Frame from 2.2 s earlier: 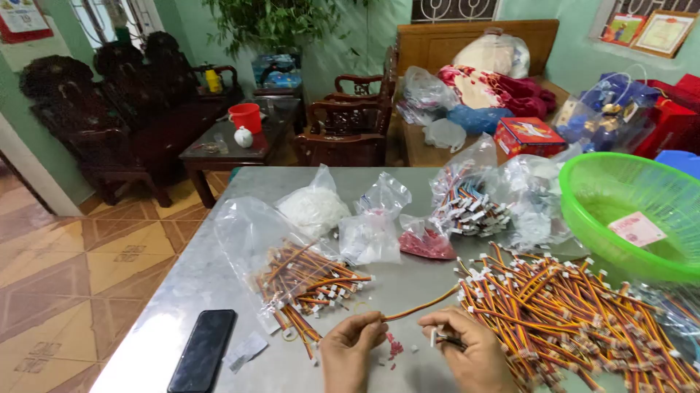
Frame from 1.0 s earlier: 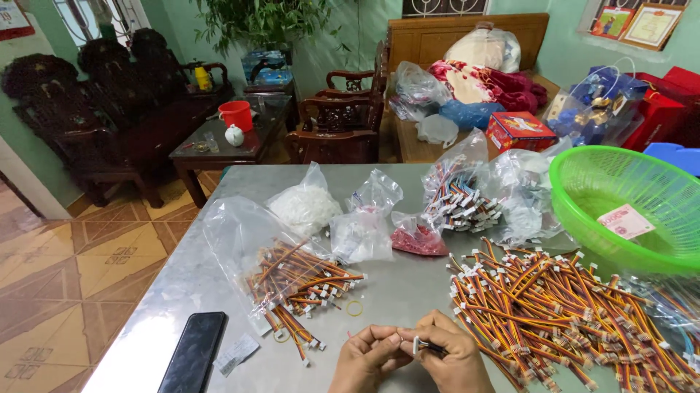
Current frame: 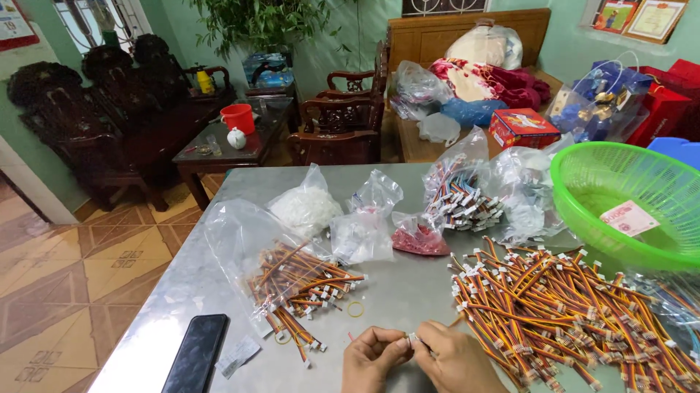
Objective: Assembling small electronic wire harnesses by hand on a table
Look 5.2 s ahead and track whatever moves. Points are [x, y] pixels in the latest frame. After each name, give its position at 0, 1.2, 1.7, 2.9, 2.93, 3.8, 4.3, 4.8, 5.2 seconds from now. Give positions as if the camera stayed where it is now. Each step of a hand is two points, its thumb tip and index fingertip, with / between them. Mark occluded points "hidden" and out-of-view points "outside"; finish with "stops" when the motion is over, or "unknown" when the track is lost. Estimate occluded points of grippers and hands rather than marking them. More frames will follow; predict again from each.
small black metal tool with white tip: [420, 345] [427, 343] [392, 376] [429, 347] [433, 334] [459, 329] [435, 355] [435, 352] [436, 344]
orange and red wire harness: [431, 336] hidden [470, 348] hidden hidden hidden hidden hidden hidden
orange and red wire harness: hidden hidden [291, 261] [394, 299] [396, 300] [418, 308] [433, 339] [433, 341] [440, 339]
left hand: [404, 343]/[402, 339] [328, 298]/[328, 300] [313, 281]/[319, 275] [361, 312]/[360, 304] [362, 312]/[360, 304] [378, 321]/[379, 318] [405, 338]/[405, 332] stops
right hand: [416, 345]/[432, 349] [426, 350]/[416, 344] [405, 372]/[393, 360] [418, 345]/[416, 332] [431, 339]/[424, 329] [435, 332]/[426, 324] [431, 344]/[414, 335] [422, 348]/[411, 335] [428, 340]/[442, 351]

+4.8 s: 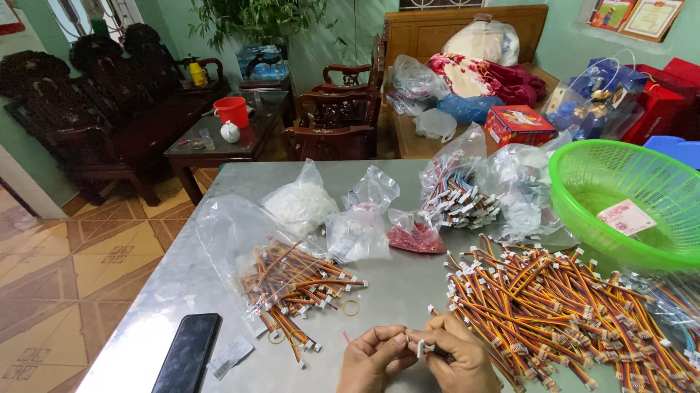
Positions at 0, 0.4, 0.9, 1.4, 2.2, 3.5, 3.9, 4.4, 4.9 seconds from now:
small black metal tool with white tip: [431, 349] [432, 341] [428, 338] [445, 324] [413, 322] [439, 354] [432, 355] [428, 342] hidden
orange and red wire harness: [429, 338] [436, 336] [421, 321] hidden hidden hidden hidden hidden hidden
orange and red wire harness: hidden hidden hidden hidden [337, 267] [421, 332] [431, 341] [434, 332] [433, 326]
left hand: [403, 338]/[405, 333] [403, 338]/[402, 333] [397, 328]/[395, 325] [366, 306]/[371, 288] [332, 273]/[343, 264] [390, 331]/[391, 327] [403, 340]/[403, 333] [398, 337]/[398, 333] [403, 340]/[402, 336]
right hand: [418, 345]/[407, 333] [424, 337]/[438, 348] [409, 348]/[418, 323] [442, 331]/[436, 326] [407, 327]/[400, 324] [429, 342]/[419, 331] [429, 347]/[409, 339] [420, 340]/[437, 350] [413, 344]/[426, 351]

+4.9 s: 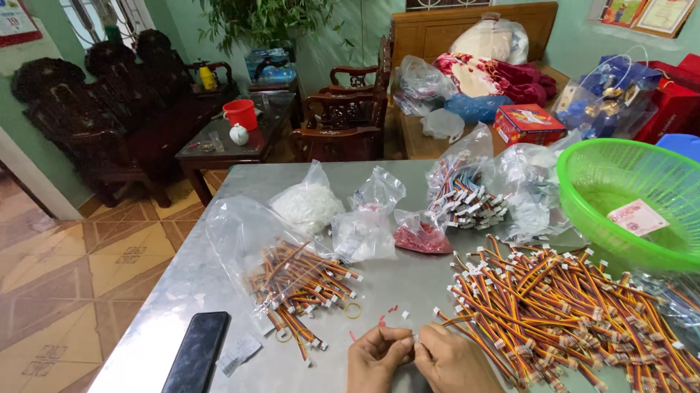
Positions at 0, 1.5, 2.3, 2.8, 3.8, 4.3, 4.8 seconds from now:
small black metal tool with white tip: hidden [418, 309] [441, 351] [436, 341] [463, 305] [401, 310] [429, 336]
orange and red wire harness: hidden [293, 252] [436, 333] [434, 331] [468, 335] hidden hidden
left hand: [409, 340]/[408, 336] [273, 277]/[281, 265] [408, 334]/[407, 326] [407, 336]/[407, 329] [344, 311]/[346, 297] [333, 304]/[337, 303] [331, 304]/[342, 291]
right hand: [420, 345]/[432, 352] [427, 314]/[419, 308] [435, 345]/[417, 329] [415, 351]/[405, 325] [457, 301]/[457, 303] [402, 314]/[388, 312] [427, 334]/[423, 330]

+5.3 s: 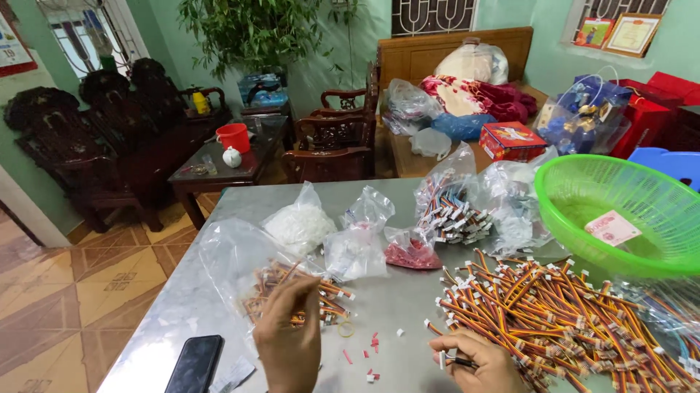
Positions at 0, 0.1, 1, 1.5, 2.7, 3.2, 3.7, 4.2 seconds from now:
small black metal tool with white tip: [455, 360] [455, 362] [437, 366] [431, 360] [391, 333] [394, 339] [446, 364] [440, 374]
orange and red wire harness: [293, 272] [362, 307] [431, 351] [439, 349] hidden hidden hidden hidden
orange and red wire harness: hidden hidden hidden hidden hidden hidden [367, 300] [420, 346]
left hand: [315, 291]/[318, 281] [345, 305]/[345, 295] [410, 353]/[411, 343] [413, 355]/[412, 350] [320, 321]/[319, 328] [314, 306]/[317, 298] [329, 305]/[332, 298] [393, 341]/[393, 337]
right hand: [439, 358]/[433, 345] [435, 356]/[430, 341] [422, 358]/[412, 347] [428, 357]/[439, 364] [391, 338]/[378, 337] [408, 340]/[393, 334] [449, 369]/[423, 350] [435, 364]/[417, 344]

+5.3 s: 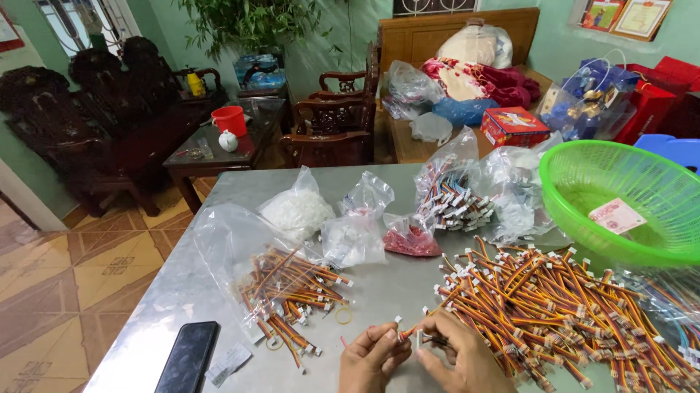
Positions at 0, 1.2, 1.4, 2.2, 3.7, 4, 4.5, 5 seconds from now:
small black metal tool with white tip: [431, 340] [427, 350] [424, 353] [417, 346] [428, 348] [431, 346] [464, 320] [431, 358]
orange and red wire harness: hidden hidden hidden hidden [321, 276] [327, 276] [389, 299] [426, 339]
left hand: [394, 334]/[395, 329] [397, 337]/[399, 330] [397, 337]/[399, 329] [403, 338]/[403, 332] [320, 285]/[328, 277] [313, 280]/[324, 276] [353, 317]/[352, 307] [397, 338]/[398, 329]
right hand: [419, 349]/[418, 337] [404, 345]/[402, 339] [417, 344]/[398, 332] [415, 343]/[425, 351] [431, 347]/[413, 341] [433, 345]/[415, 339] [453, 319]/[441, 309] [424, 344]/[410, 330]

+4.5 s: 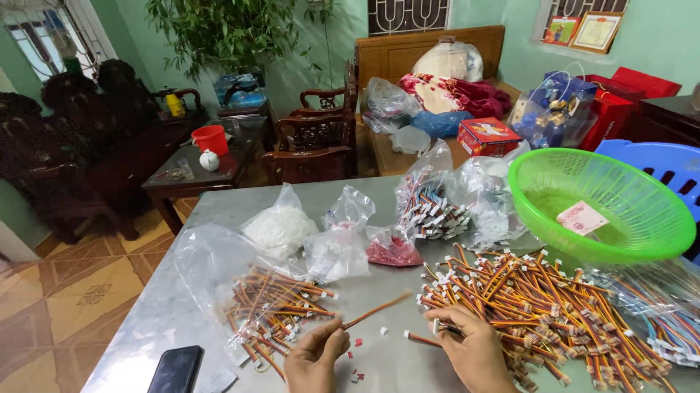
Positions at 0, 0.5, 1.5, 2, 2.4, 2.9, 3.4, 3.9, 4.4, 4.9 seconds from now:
small black metal tool with white tip: [447, 327] [416, 367] [412, 358] [400, 350] [438, 315] [367, 350] [400, 346] [420, 350] stops
orange and red wire harness: [374, 311] [412, 349] [419, 353] [419, 349] [447, 356] [447, 356] hidden hidden hidden hidden
orange and red wire harness: hidden [279, 374] [279, 374] [279, 374] [279, 374] [263, 352] [244, 326] [387, 322] [388, 325] [394, 332]
left hand: [340, 332]/[338, 321] [383, 349]/[384, 341] [390, 355]/[390, 350] [378, 367]/[375, 355] outside outside/[286, 386] [226, 346]/[228, 335] [347, 344]/[348, 336] [350, 345]/[351, 338] [354, 347]/[355, 341]
right hand: [436, 326]/[425, 317] [409, 354]/[394, 341] [405, 354]/[418, 361] [410, 358]/[417, 354] [437, 319]/[430, 318] [371, 351]/[361, 349] [395, 352]/[387, 342] [419, 357]/[399, 348] [403, 360]/[403, 349] [407, 357]/[402, 348]

